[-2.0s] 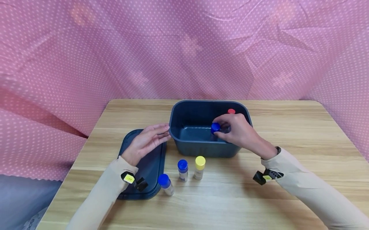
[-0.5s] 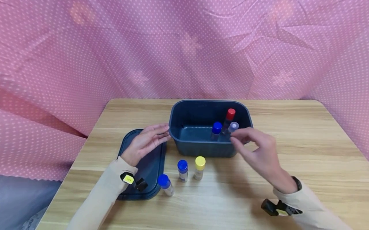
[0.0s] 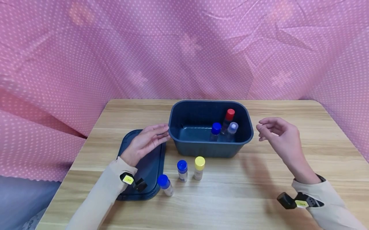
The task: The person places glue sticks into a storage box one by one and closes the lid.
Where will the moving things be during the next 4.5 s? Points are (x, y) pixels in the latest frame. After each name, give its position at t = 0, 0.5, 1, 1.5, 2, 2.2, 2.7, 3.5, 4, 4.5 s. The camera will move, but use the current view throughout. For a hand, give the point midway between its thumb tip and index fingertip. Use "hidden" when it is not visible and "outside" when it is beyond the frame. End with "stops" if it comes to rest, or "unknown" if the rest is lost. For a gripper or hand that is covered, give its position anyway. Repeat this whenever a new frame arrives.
blue-capped glue stick: (165, 185) (165, 185) (165, 185) (165, 185) (165, 186) (165, 186) (163, 180) (164, 158) (169, 141) (180, 126)
left hand: (164, 126) (156, 130) (144, 153) (158, 183) (164, 182) (165, 182) (161, 177) (162, 156) (166, 137) (177, 121)

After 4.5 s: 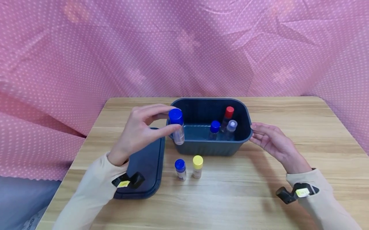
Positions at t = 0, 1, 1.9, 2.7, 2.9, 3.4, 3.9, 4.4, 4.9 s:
blue-capped glue stick: (177, 127) (185, 120) (189, 128) (186, 129) stops
left hand: (173, 121) (182, 113) (188, 126) (163, 135) (169, 149) (178, 167) (178, 167) (179, 165) (179, 159)

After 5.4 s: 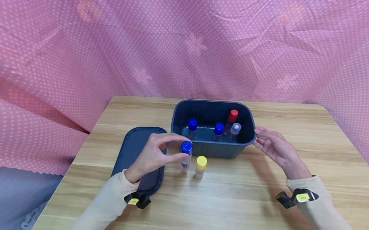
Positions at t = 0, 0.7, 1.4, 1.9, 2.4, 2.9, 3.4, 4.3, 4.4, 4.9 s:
blue-capped glue stick: (186, 155) (194, 139) (199, 128) (201, 120) (202, 120) (202, 118) (201, 117) (200, 121) stops
left hand: (185, 149) (193, 132) (197, 119) (200, 110) (201, 110) (201, 108) (199, 107) (199, 113) (200, 112) (192, 103)

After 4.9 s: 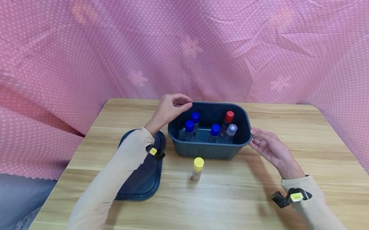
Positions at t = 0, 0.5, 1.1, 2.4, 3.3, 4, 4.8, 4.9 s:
yellow-capped glue stick: (198, 169) (198, 169) (198, 169) (199, 168) (201, 164) (202, 154) (198, 121) (199, 120)
left hand: (189, 104) (183, 123) (188, 157) (199, 163) (201, 159) (200, 146) (195, 108) (196, 106)

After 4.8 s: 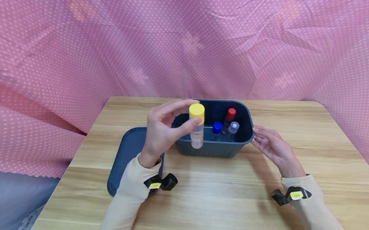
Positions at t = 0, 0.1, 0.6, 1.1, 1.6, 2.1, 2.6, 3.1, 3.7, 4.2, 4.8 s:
yellow-capped glue stick: (197, 126) (198, 124) (203, 116) (201, 118) (200, 118) (202, 119) (202, 125) (204, 127) (205, 131) stops
left hand: (194, 112) (194, 109) (199, 103) (198, 107) (197, 107) (198, 110) (200, 116) (202, 120) (206, 127) (204, 130) (203, 129)

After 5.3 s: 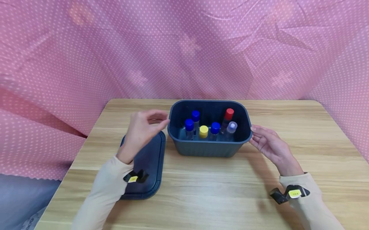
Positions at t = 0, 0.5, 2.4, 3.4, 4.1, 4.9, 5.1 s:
dark blue storage box lid: (140, 163) (140, 163) (139, 164) (143, 159) (140, 136) (150, 92) (160, 90)
left hand: (166, 119) (128, 132) (110, 176) (117, 171) (114, 151) (121, 117) (129, 114)
right hand: (249, 128) (249, 127) (248, 129) (248, 128) (254, 122) (254, 114) (252, 113)

